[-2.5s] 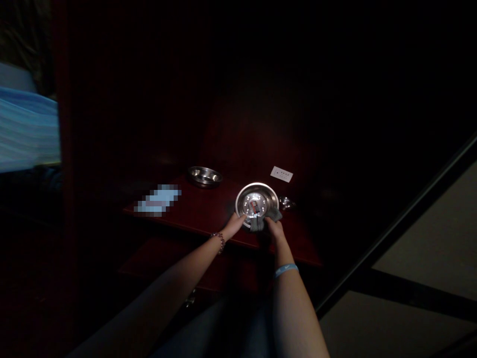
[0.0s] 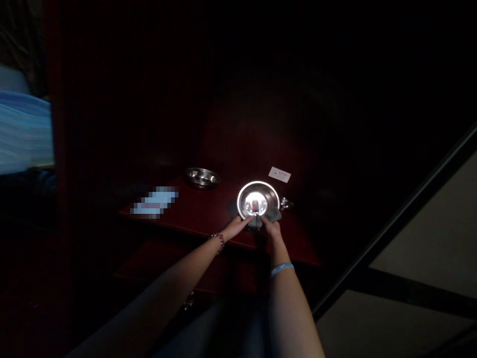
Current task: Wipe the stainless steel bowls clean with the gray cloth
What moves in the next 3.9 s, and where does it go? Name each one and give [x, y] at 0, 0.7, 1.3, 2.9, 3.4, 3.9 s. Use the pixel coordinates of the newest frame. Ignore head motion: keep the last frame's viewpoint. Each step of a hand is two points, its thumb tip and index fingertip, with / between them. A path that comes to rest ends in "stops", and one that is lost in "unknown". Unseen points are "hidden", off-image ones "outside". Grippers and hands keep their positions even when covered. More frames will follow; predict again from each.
left hand: [254, 217]/[255, 214] [247, 210]/[249, 209] [248, 214]/[247, 208] [244, 211]/[245, 208] stops

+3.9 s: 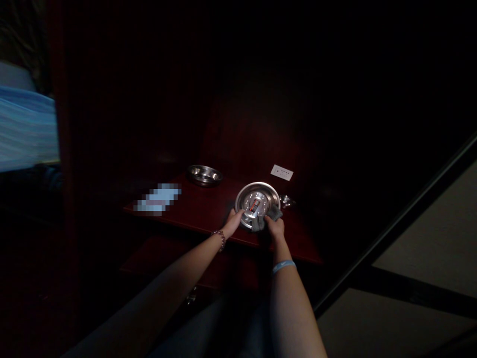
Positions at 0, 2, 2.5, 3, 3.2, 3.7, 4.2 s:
right hand: [265, 217]/[266, 217] [255, 218]/[257, 214] [261, 216]/[264, 212] [271, 215]/[276, 215] [271, 214]/[274, 213] [265, 217]/[265, 215] [267, 216]/[271, 214]

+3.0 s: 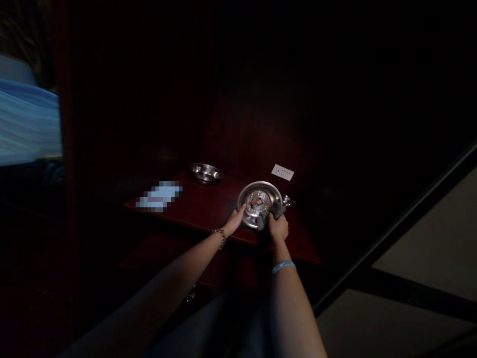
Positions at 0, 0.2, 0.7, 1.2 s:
right hand: [271, 214]/[276, 215] [271, 213]/[274, 213] [265, 216]/[265, 214] [268, 215]/[271, 213]

